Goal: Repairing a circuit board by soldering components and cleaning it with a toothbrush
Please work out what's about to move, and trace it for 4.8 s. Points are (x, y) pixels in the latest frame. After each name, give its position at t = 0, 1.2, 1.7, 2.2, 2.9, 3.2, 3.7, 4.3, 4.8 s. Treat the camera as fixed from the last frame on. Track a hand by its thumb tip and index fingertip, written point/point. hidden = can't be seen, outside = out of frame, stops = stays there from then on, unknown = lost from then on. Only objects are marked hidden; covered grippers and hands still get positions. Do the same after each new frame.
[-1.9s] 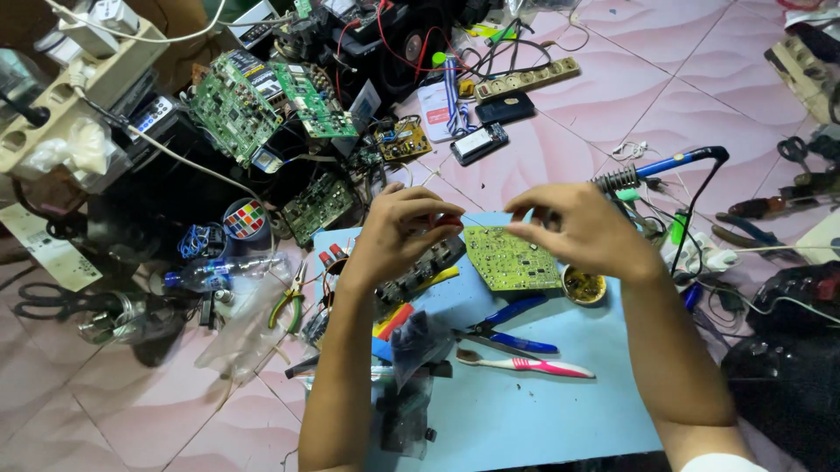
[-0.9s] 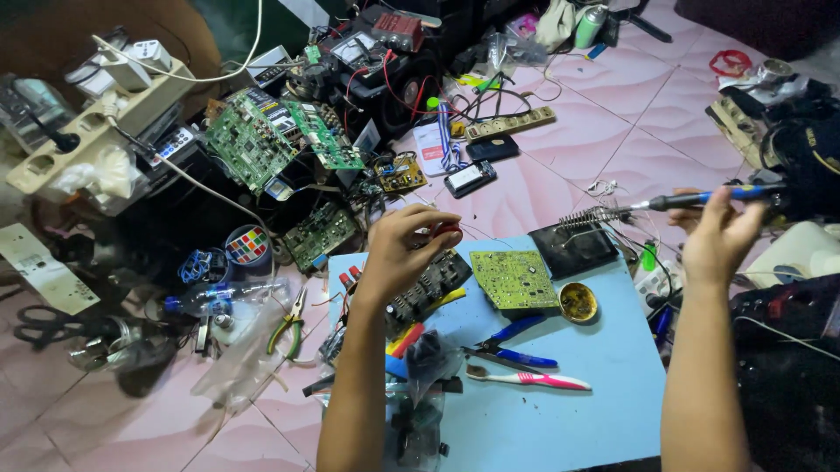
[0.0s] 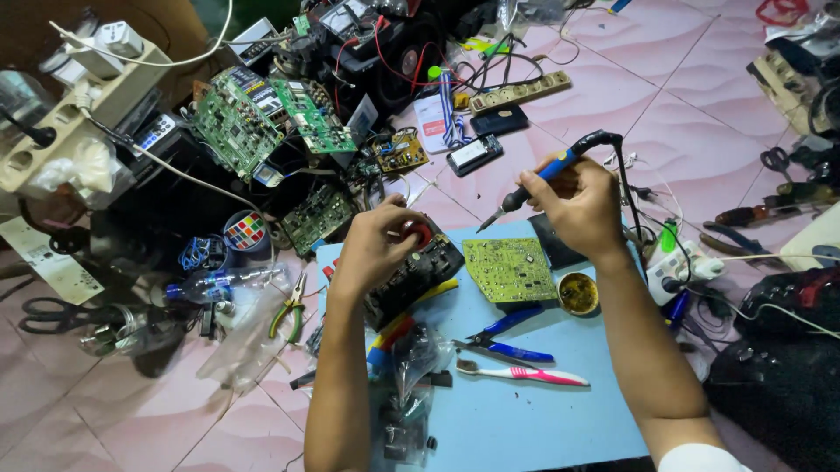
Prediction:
blue soldering iron: (545, 174) (529, 187) (526, 187) stops
right hand: (524, 171)/(536, 170) (512, 185)/(519, 189) (510, 187)/(519, 191) (510, 187)/(517, 190) (508, 189)/(515, 191) stops

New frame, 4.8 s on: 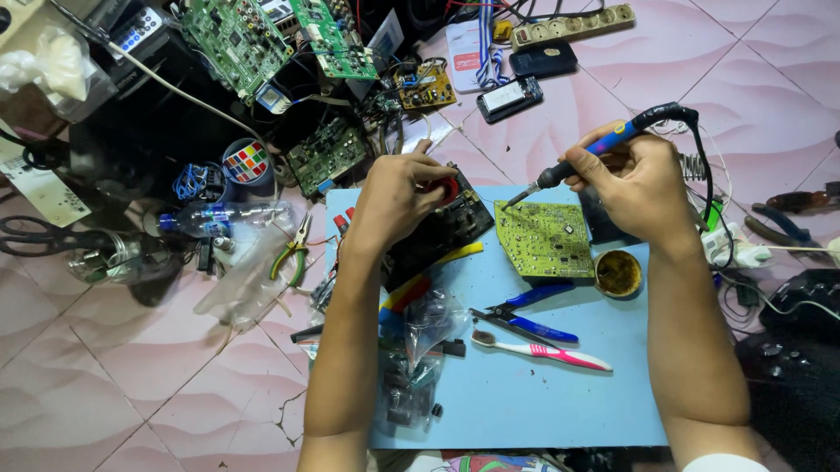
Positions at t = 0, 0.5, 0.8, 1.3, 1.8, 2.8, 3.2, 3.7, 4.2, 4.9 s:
blue soldering iron: (589, 149) (588, 150) (590, 150) (590, 150) (590, 150) (646, 143) (635, 150) (606, 161) (602, 168) (594, 170)
red solder wire spool: (446, 189) (448, 191) (449, 191) (449, 192) (452, 192) (458, 191) (472, 198) (465, 208) (461, 214) (463, 217)
left hand: (449, 191)/(455, 171) (450, 195)/(459, 174) (450, 195)/(459, 172) (451, 196)/(461, 170) (453, 194)/(462, 173) (458, 187)/(470, 168) (472, 199)/(484, 177) (466, 206)/(480, 188) (463, 217)/(478, 193) (464, 220)/(477, 197)
right hand: (569, 153)/(577, 151) (567, 154)/(577, 151) (569, 153)/(579, 150) (567, 154)/(576, 152) (569, 152)/(577, 151) (624, 136)/(638, 134) (609, 161)/(622, 151) (581, 174)/(589, 164) (577, 181)/(588, 169) (571, 184)/(579, 175)

